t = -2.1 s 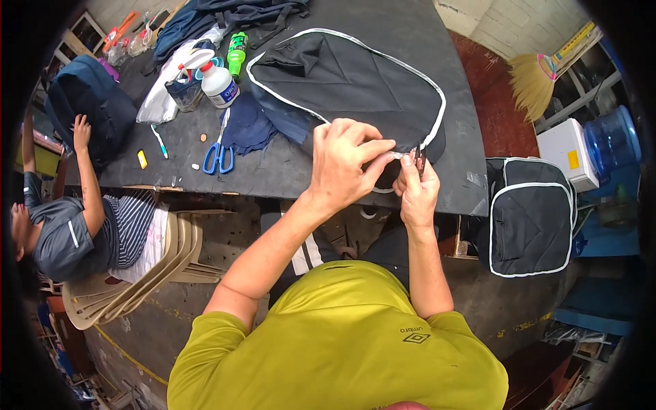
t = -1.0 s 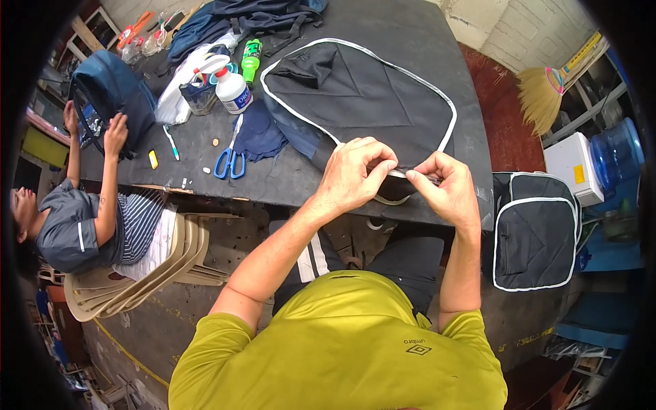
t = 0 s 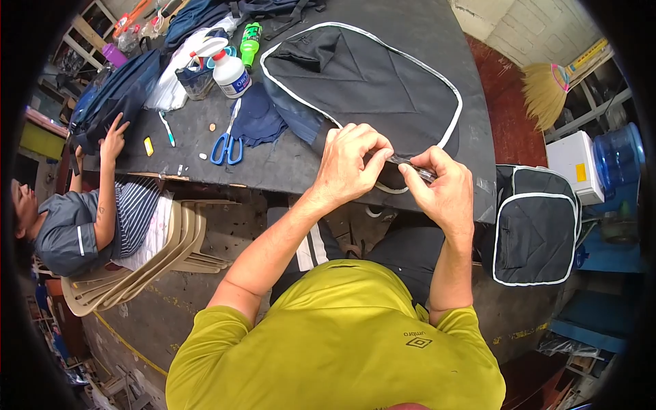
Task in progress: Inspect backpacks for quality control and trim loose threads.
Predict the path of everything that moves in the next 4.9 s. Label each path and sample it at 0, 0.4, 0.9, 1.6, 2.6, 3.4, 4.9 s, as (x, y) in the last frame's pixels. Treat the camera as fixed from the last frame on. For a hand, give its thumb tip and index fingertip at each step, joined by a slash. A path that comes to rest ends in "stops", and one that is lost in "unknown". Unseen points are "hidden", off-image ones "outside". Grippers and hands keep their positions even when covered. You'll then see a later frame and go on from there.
small metal thread snips: (418, 171) (416, 170) (423, 174) (419, 172) (433, 188) (422, 177) (431, 140)
left hand: (386, 153)/(382, 152) (385, 156)/(382, 153) (374, 154)/(373, 146) (382, 166)/(385, 167) (383, 156)/(379, 154) (386, 158)/(382, 156) (388, 170)/(390, 155)
right hand: (405, 165)/(420, 165) (402, 164)/(416, 165) (409, 168)/(422, 169) (402, 166)/(401, 172) (416, 174)/(428, 177) (408, 168)/(426, 172) (421, 134)/(418, 140)

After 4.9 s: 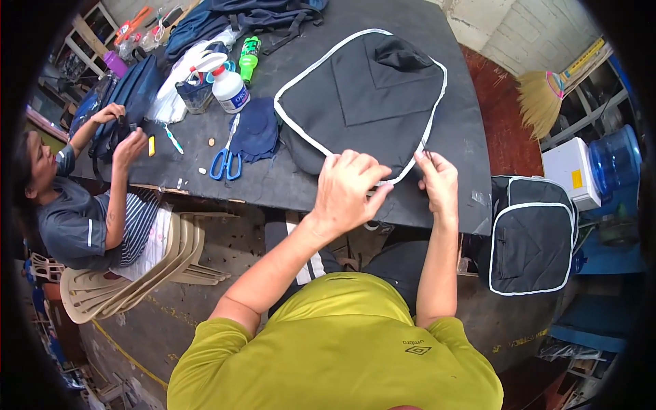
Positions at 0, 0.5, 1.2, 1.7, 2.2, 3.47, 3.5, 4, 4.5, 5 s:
black inside-out backpack with white binding: (361, 108) (359, 107) (358, 106) (361, 113) (367, 113) (379, 124) (380, 124) (372, 117) (370, 116) (354, 111)
small metal thread snips: (426, 155) (424, 158) (432, 142) (445, 128) (416, 162) (482, 102) (483, 102) (477, 126) (471, 110) (430, 168)
left hand: (384, 185)/(386, 171) (376, 183)/(387, 177) (370, 193)/(379, 190) (350, 196)/(358, 195) (357, 183)/(365, 173) (371, 194)/(383, 189) (369, 194)/(382, 190) (332, 163)/(341, 161) (345, 169)/(351, 169) (345, 130)/(330, 107)
right hand: (416, 149)/(414, 155) (412, 154)/(414, 161) (418, 140)/(421, 147) (434, 123)/(437, 136) (402, 158)/(398, 168) (482, 94)/(478, 99) (478, 93)/(474, 97) (475, 120)/(473, 121) (459, 101)/(457, 108) (419, 161)/(416, 168)

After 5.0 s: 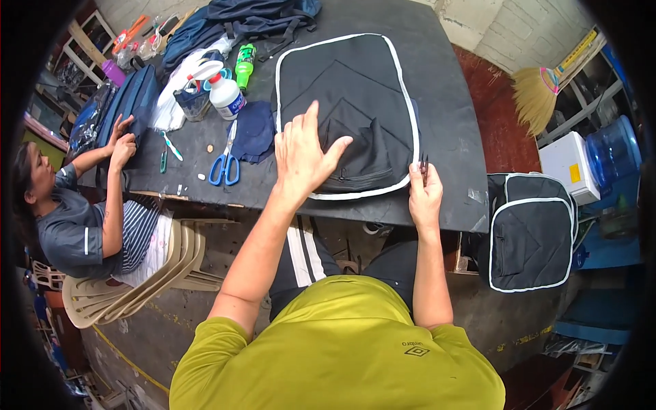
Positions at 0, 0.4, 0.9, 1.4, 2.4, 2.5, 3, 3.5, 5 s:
small metal thread snips: (424, 168) (427, 164) (425, 175) (406, 185) (412, 195) (407, 195) (401, 191) (398, 188) (397, 186)
left hand: (338, 134)/(323, 113) (341, 249)/(350, 248) (376, 228)/(370, 220) (362, 180)/(369, 169) (367, 177)/(362, 178) (367, 177)/(362, 179) (367, 181)/(366, 183) stops
right hand: (412, 162)/(410, 169) (414, 161)/(412, 168) (408, 168)/(410, 183) (385, 189)/(387, 188) (398, 195)/(411, 186) (398, 193)/(408, 185) (392, 190)/(401, 186) (388, 190)/(399, 183) (384, 188)/(395, 181)

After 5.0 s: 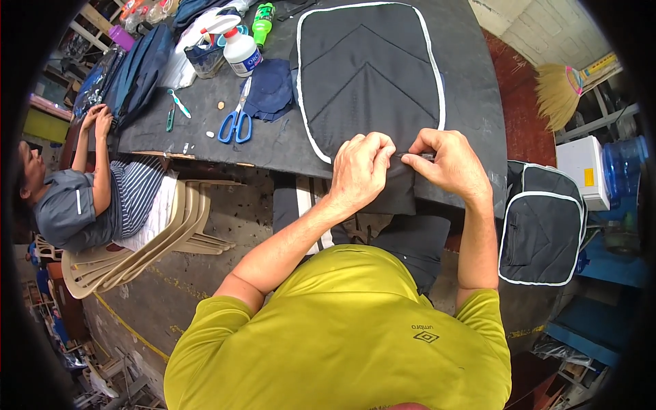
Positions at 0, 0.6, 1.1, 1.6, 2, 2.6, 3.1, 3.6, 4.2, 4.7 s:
small metal thread snips: (420, 157) (456, 159) (384, 156) (386, 161) (377, 175) (374, 163) (376, 174) (373, 171) stops
left hand: (387, 149)/(386, 150) (261, 149)/(261, 145) (336, 157)/(337, 154) (338, 159)/(339, 156) (338, 158)/(342, 149) (336, 157)/(337, 154) stops
right hand: (407, 158)/(419, 152) (430, 162)/(441, 148) (364, 162)/(381, 150) (372, 161)/(379, 149) (372, 176)/(377, 166) (362, 158)/(369, 154) (364, 174)/(372, 169) (364, 169)/(370, 165) (361, 167)/(368, 162) (358, 168)/(367, 163)

